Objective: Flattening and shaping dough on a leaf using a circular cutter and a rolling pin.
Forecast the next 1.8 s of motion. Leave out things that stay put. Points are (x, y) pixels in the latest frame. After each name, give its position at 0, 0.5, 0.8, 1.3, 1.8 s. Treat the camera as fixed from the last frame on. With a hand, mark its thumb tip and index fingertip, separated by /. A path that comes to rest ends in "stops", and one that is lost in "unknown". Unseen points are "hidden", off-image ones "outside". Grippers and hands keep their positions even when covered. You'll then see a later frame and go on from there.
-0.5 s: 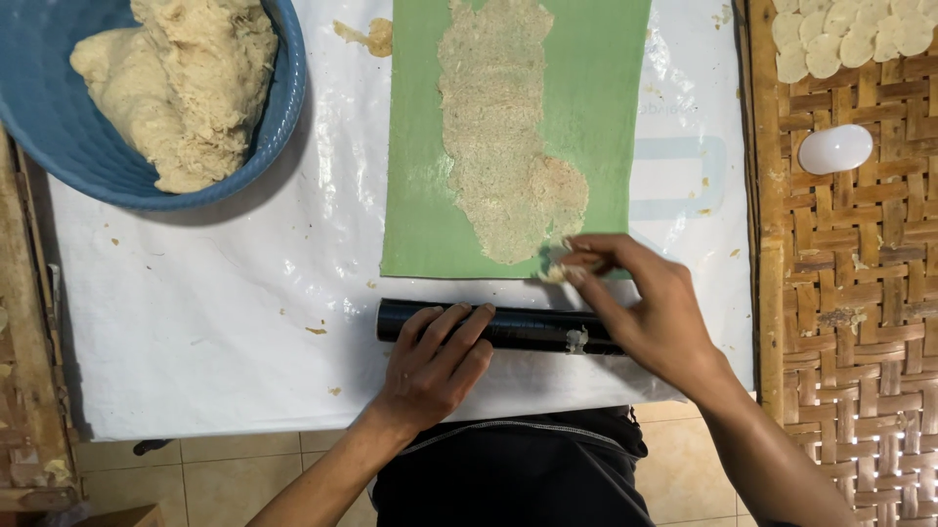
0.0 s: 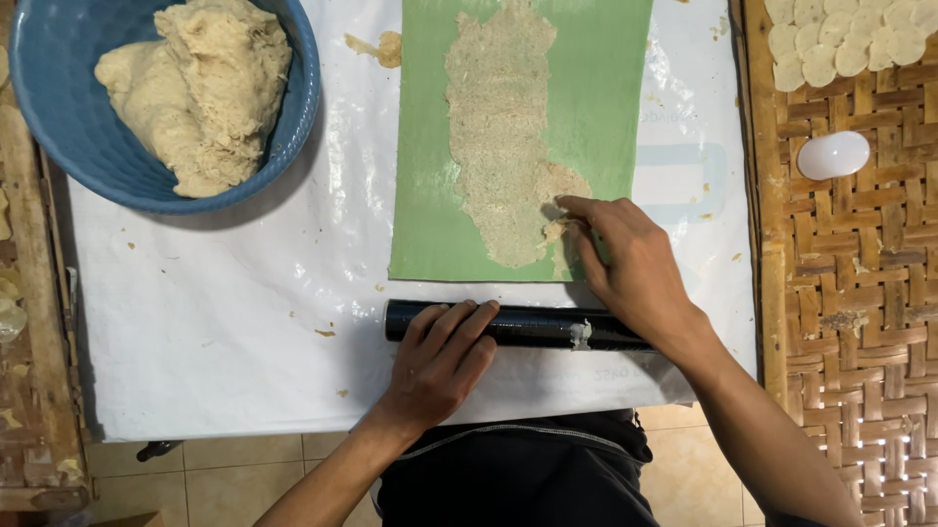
thin dough scrap: (580, 335) (582, 321) (583, 324) (586, 320) (559, 234)
left hand: (496, 334)/(488, 342) (506, 331)/(495, 315) (505, 333)/(497, 295) stops
right hand: (574, 228)/(559, 207) (614, 314)/(586, 307) (605, 340)/(585, 320) (599, 331)/(588, 320) (568, 233)/(565, 224)

